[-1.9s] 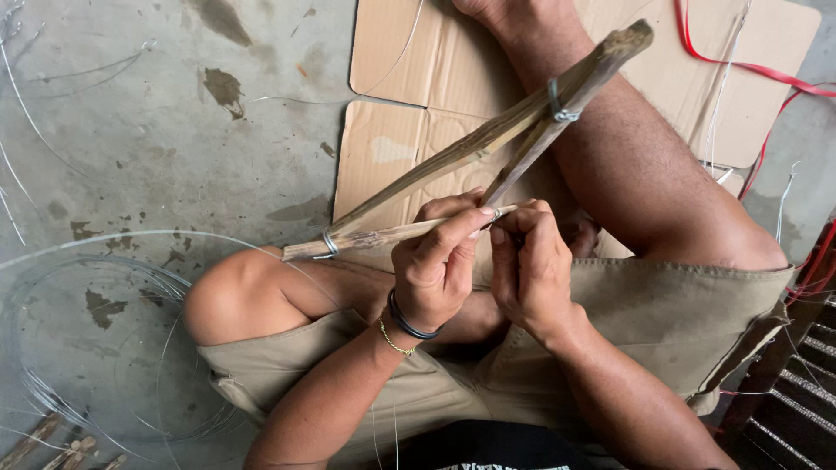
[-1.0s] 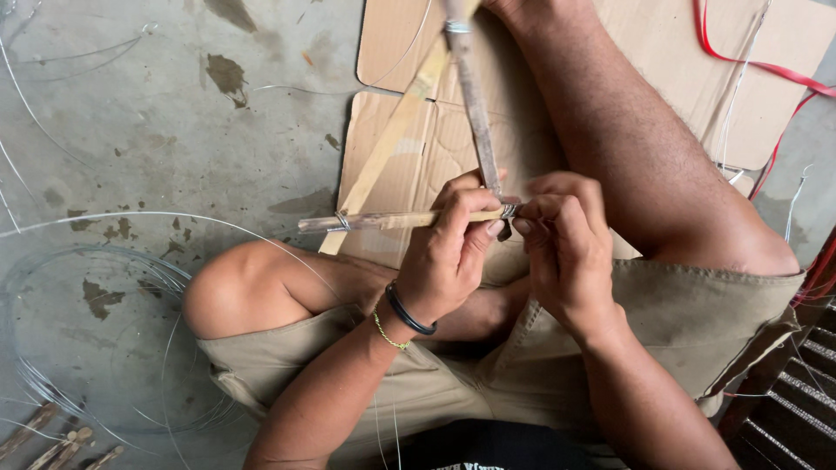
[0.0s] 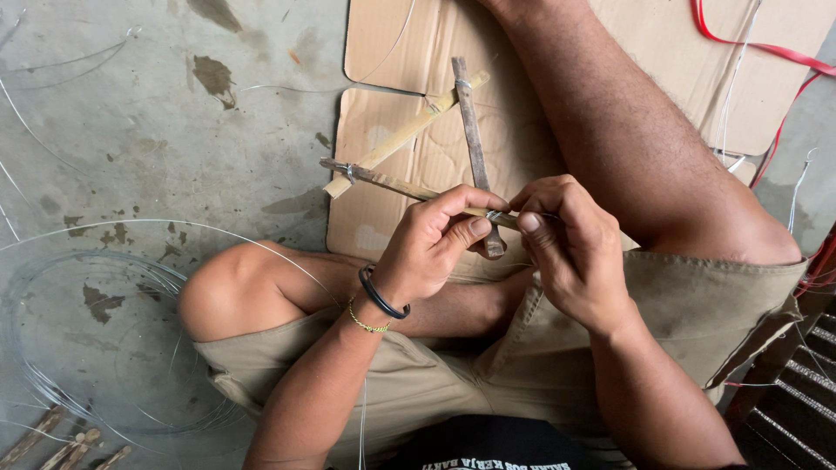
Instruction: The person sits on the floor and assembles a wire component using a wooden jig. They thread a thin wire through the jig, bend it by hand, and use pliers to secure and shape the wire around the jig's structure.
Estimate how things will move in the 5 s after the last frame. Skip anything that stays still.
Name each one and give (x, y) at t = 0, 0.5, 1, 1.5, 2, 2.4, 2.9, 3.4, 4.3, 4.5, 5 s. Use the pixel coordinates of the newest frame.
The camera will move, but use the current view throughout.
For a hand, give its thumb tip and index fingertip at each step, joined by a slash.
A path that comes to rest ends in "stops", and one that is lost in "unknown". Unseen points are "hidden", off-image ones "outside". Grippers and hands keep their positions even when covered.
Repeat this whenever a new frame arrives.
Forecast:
triangular wooden jig: (434, 157) (433, 154) (435, 132) (445, 125) (404, 101) (431, 95) (470, 108) (462, 99) (446, 115) (452, 108) (452, 118)
long thin wire with forked end: (183, 222) (177, 220) (174, 230) (157, 230) (157, 223) (147, 227) (140, 219) (157, 238) (153, 233) (166, 217) (243, 229)
left hand: (490, 220)/(503, 210) (490, 218)/(500, 204) (479, 212)/(486, 190) (462, 208)/(469, 189) (423, 167)/(410, 137) (436, 183)/(432, 155) (453, 213)/(456, 174) (460, 206)/(459, 158) (456, 202)/(414, 151) (497, 215)/(487, 193) (443, 319)/(472, 279)
right hand: (522, 213)/(530, 217) (516, 204)/(525, 211) (488, 209)/(496, 208) (483, 210)/(487, 206) (479, 198)/(484, 204) (489, 192)/(489, 191) (480, 206)/(482, 205) (504, 192)/(509, 196) (507, 187)/(491, 182) (541, 187)/(507, 182) (636, 147)/(651, 135)

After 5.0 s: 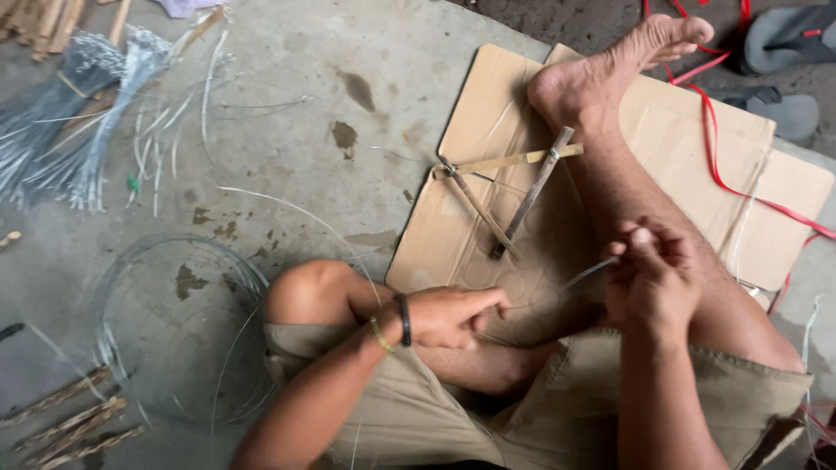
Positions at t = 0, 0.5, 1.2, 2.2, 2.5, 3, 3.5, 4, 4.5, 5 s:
long thin wire with forked end: (333, 232) (336, 294) (365, 280) (399, 249) (381, 264) (362, 247) (375, 246) (389, 255) (366, 243) (359, 236)
left hand: (469, 344)/(499, 316) (102, 356)/(145, 310) (185, 368)/(181, 357) (489, 240)/(492, 241) (494, 242)/(494, 238) (496, 253)/(486, 233) (501, 261)/(499, 217) (509, 255)/(513, 222) (513, 255)/(516, 215) (501, 241)/(515, 229)
right hand: (641, 230)/(653, 222) (563, 252)/(566, 248) (505, 286)/(504, 287) (524, 242)/(525, 244) (523, 243)/(521, 244) (599, 227)/(591, 231) (526, 257)/(533, 248) (530, 255)/(531, 250) (529, 261)/(531, 256) (525, 253)/(536, 251)

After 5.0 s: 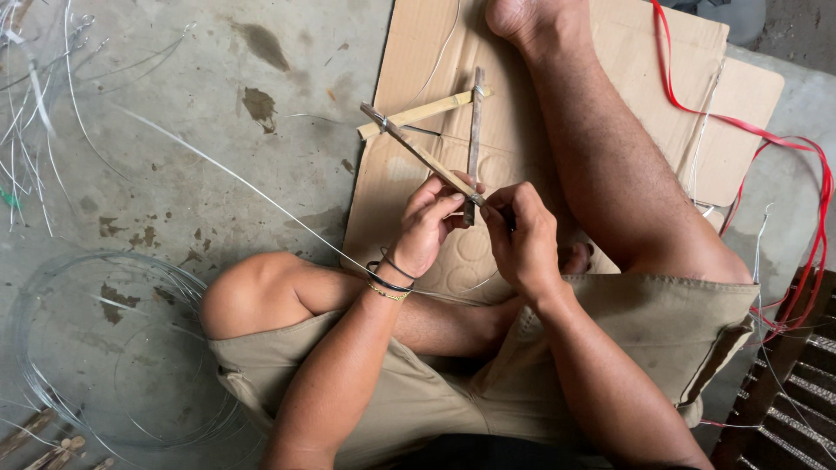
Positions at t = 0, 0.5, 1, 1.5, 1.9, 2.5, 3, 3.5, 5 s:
long thin wire with forked end: (294, 219) (281, 225) (294, 214) (291, 212) (255, 246) (331, 242) (338, 265) (329, 282) (359, 123)
left hand: (458, 197)/(472, 181) (466, 198)/(472, 185) (465, 196)/(467, 186) (461, 196)/(468, 184) (462, 196)/(468, 183) (458, 195)/(462, 184) (458, 191)/(435, 172) (445, 194)/(439, 181) (430, 197)/(422, 180)
right hand: (485, 208)/(496, 205) (491, 209)/(498, 204) (495, 208)/(500, 203) (498, 209)/(504, 203) (496, 206)/(514, 207) (484, 211)/(507, 210) (474, 217)/(485, 191) (446, 218)/(454, 191) outside

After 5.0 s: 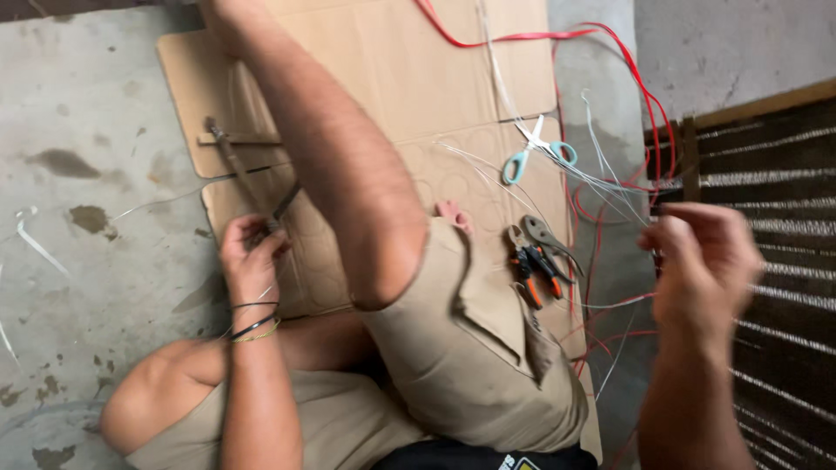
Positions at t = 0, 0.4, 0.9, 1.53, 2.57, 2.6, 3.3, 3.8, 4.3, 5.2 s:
triangular wooden jig: (261, 163) (257, 163) (271, 176) (269, 181) (262, 181) (261, 181) (266, 178) (269, 174) (261, 176) (260, 180)
long thin wire with forked end: (163, 200) (151, 200) (181, 322) (185, 320) (203, 337) (202, 338) (207, 330) (200, 278) (191, 260) (192, 272)
grey metal pliers: (549, 244) (550, 227) hidden hidden hidden hidden hidden hidden hidden hidden
left hand: (279, 234)/(264, 221) (274, 233)/(256, 216) (269, 232)/(257, 215) (269, 225)/(257, 207) (264, 228)/(236, 213) (264, 228)/(236, 213) (269, 225)/(245, 215) (259, 225)/(248, 217) (258, 233)/(241, 215) (263, 234)/(247, 222)
right hand: (671, 216)/(670, 213) (533, 265)/(559, 240) (449, 198)/(466, 134) (253, 97)/(300, 88) (230, 95)/(292, 81) (230, 95)/(292, 81) (233, 99)/(289, 85) (236, 97)/(287, 82) (231, 93)/(277, 79) (224, 94)/(276, 77)

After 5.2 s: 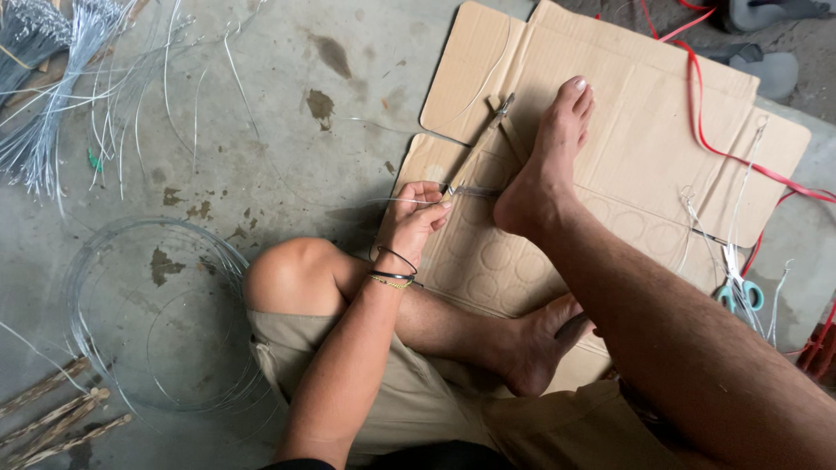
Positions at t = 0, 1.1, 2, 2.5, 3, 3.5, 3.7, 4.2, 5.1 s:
long thin wire with forked end: (372, 201) (370, 210) (382, 214) (376, 216) (261, 119) (298, 99) (312, 84) (330, 93) (328, 152)
grey metal pliers: hidden (656, 200) (502, 173) (491, 179) (484, 187) (481, 185) (480, 187) (476, 190) (628, 97)
left hand: (446, 203)/(435, 187) (440, 204)/(438, 201) (456, 207)/(450, 202) (448, 202)/(448, 200) (398, 202)/(419, 214) (427, 196)/(435, 200) (433, 189)/(440, 193) (445, 189)/(449, 189) (438, 186)/(444, 184)
right hand: (578, 79)/(583, 88) (545, 177)/(555, 175) (509, 192)/(513, 174) (507, 194)/(510, 183) (505, 190)/(512, 189) (503, 183)/(507, 186) (507, 185)/(511, 188) (503, 192)/(513, 191) (606, 66)/(612, 72)

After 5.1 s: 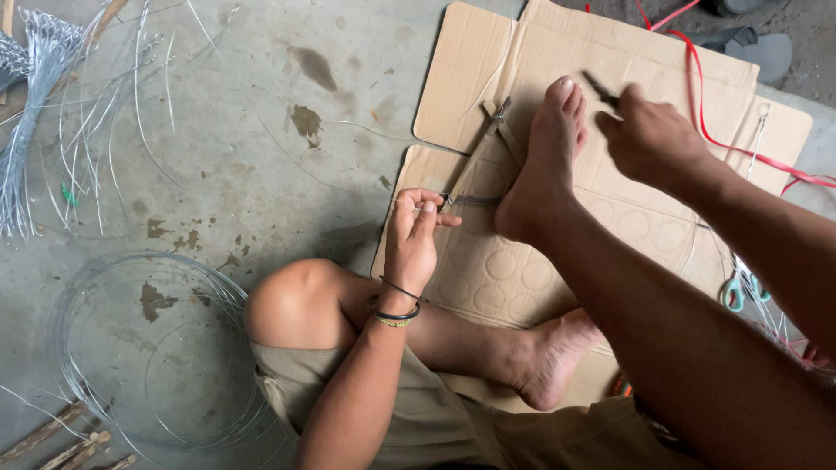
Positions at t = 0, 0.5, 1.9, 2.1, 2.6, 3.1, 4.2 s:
long thin wire with forked end: (313, 176) (297, 165) (251, 156) (270, 170) (164, 192) outside (691, 98)
grey metal pliers: (611, 99) (626, 195) stops
left hand: (428, 202)/(435, 200) (436, 209)/(443, 208) (216, 110)/(186, 87) (234, 121)/(185, 60) (17, 56)/(10, 60) unknown
right hand: (589, 75)/(595, 79) (541, 99)/(534, 103) (446, 230)/(445, 229) (446, 235)/(446, 238) (411, 308)/(372, 299) (549, 254)/(626, 63) (608, 131)/(588, 114)

